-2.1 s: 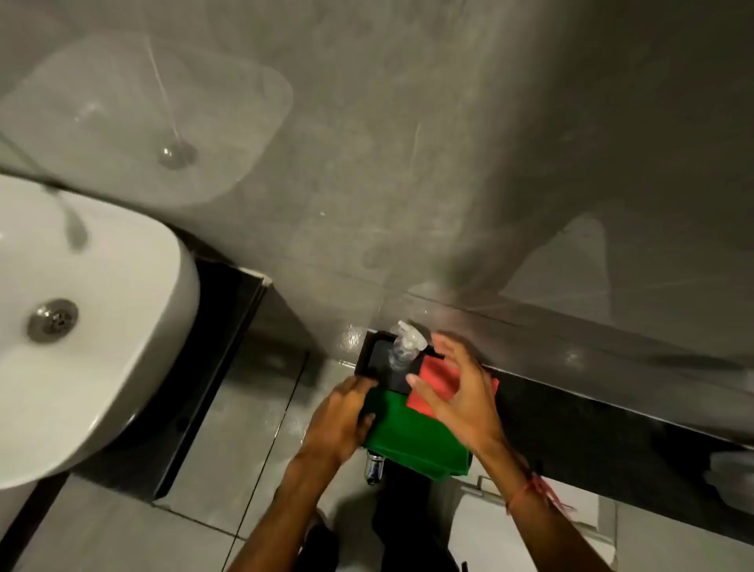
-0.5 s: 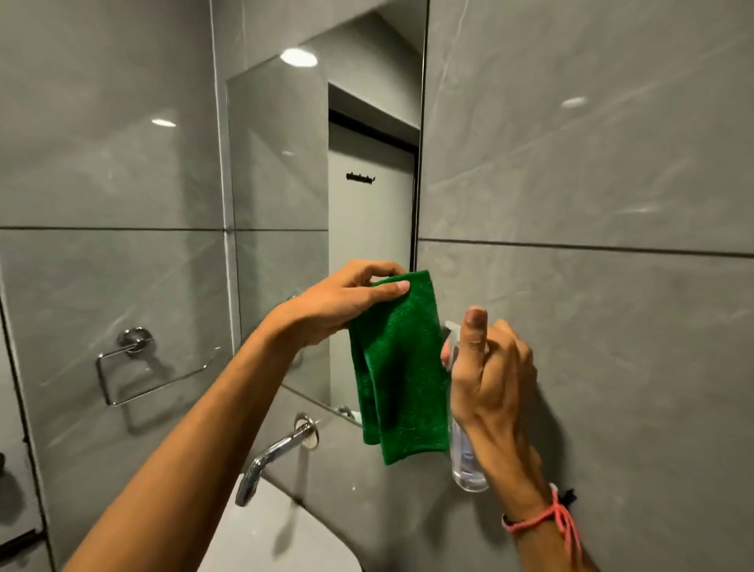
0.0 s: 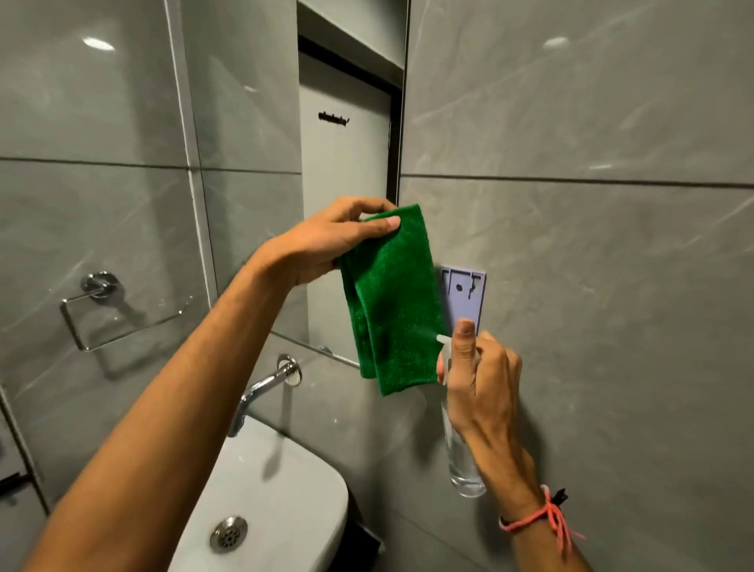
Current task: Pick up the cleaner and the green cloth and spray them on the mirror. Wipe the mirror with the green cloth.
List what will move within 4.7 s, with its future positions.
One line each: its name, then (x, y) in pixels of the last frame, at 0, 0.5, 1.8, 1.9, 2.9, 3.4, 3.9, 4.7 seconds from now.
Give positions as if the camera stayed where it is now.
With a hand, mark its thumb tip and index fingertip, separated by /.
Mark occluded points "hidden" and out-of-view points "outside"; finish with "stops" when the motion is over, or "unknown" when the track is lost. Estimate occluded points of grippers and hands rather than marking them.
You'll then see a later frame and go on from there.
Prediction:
green cloth: (395, 301) (407, 370) (388, 401) (388, 371) outside (224, 89) (297, 295) (278, 227)
clear spray bottle: (459, 419) outside hidden hidden hidden hidden hidden hidden
left hand: (399, 221)/(407, 228) (406, 298)/(415, 303) (406, 339)/(411, 321) (407, 292)/(403, 266) outside (214, 64)/(197, 41) (292, 283)/(269, 272) (280, 214)/(256, 198)
right hand: (474, 329)/(441, 376) (513, 523)/(521, 563) (432, 410)/(426, 396) (405, 339)/(394, 330) (438, 8)/outside (401, 8)/outside (399, 17)/outside (441, 36)/outside

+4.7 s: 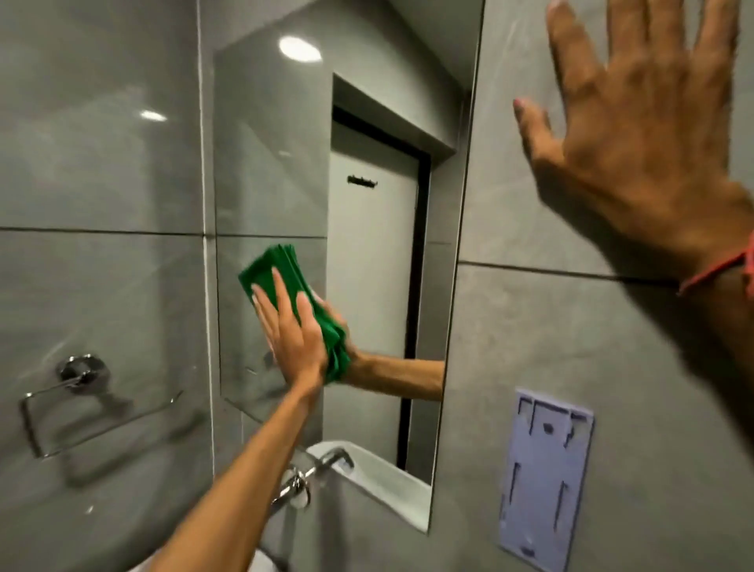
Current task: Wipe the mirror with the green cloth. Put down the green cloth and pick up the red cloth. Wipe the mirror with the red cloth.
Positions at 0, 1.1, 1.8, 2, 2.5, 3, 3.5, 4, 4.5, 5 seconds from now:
green cloth: (295, 313) (593, 15) outside outside outside outside stops
red cloth: hidden hidden hidden outside outside outside outside (439, 541) (445, 26) (295, 51)
left hand: (298, 297)/(272, 276) (577, 36)/outside outside outside outside outside outside (371, 515)/(471, 499) outside (288, 22)/outside
right hand: (527, 95)/outside outside unknown

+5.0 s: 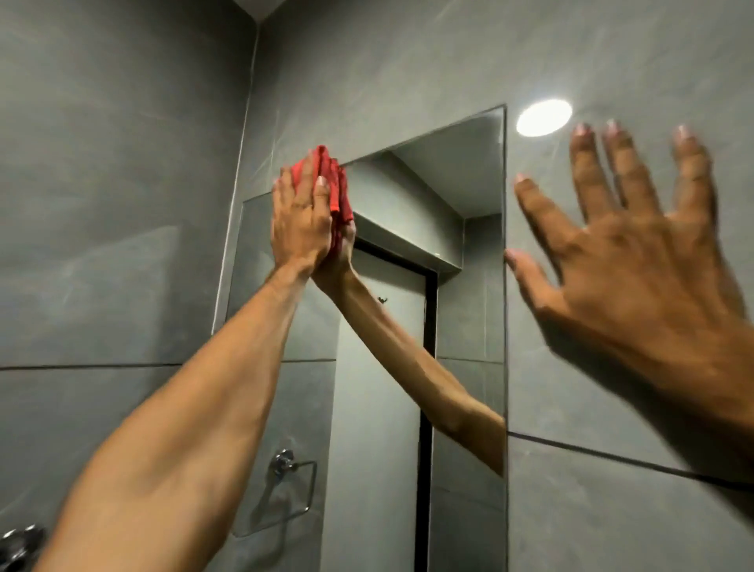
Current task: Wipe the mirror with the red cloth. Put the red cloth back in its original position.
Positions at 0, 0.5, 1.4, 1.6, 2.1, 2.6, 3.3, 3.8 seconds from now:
red cloth: (320, 200) (236, 495) (256, 397) outside (442, 527) outside hidden hidden
left hand: (318, 181)/(307, 155) (239, 486)/(211, 471) (255, 389)/(235, 368) (246, 567)/(215, 551) (485, 513)/(401, 446) outside unknown
right hand: (513, 245)/(537, 160) (509, 266)/(527, 188) (511, 335)/(524, 246) (514, 333)/(524, 247) (555, 336)/(531, 253) outside unknown

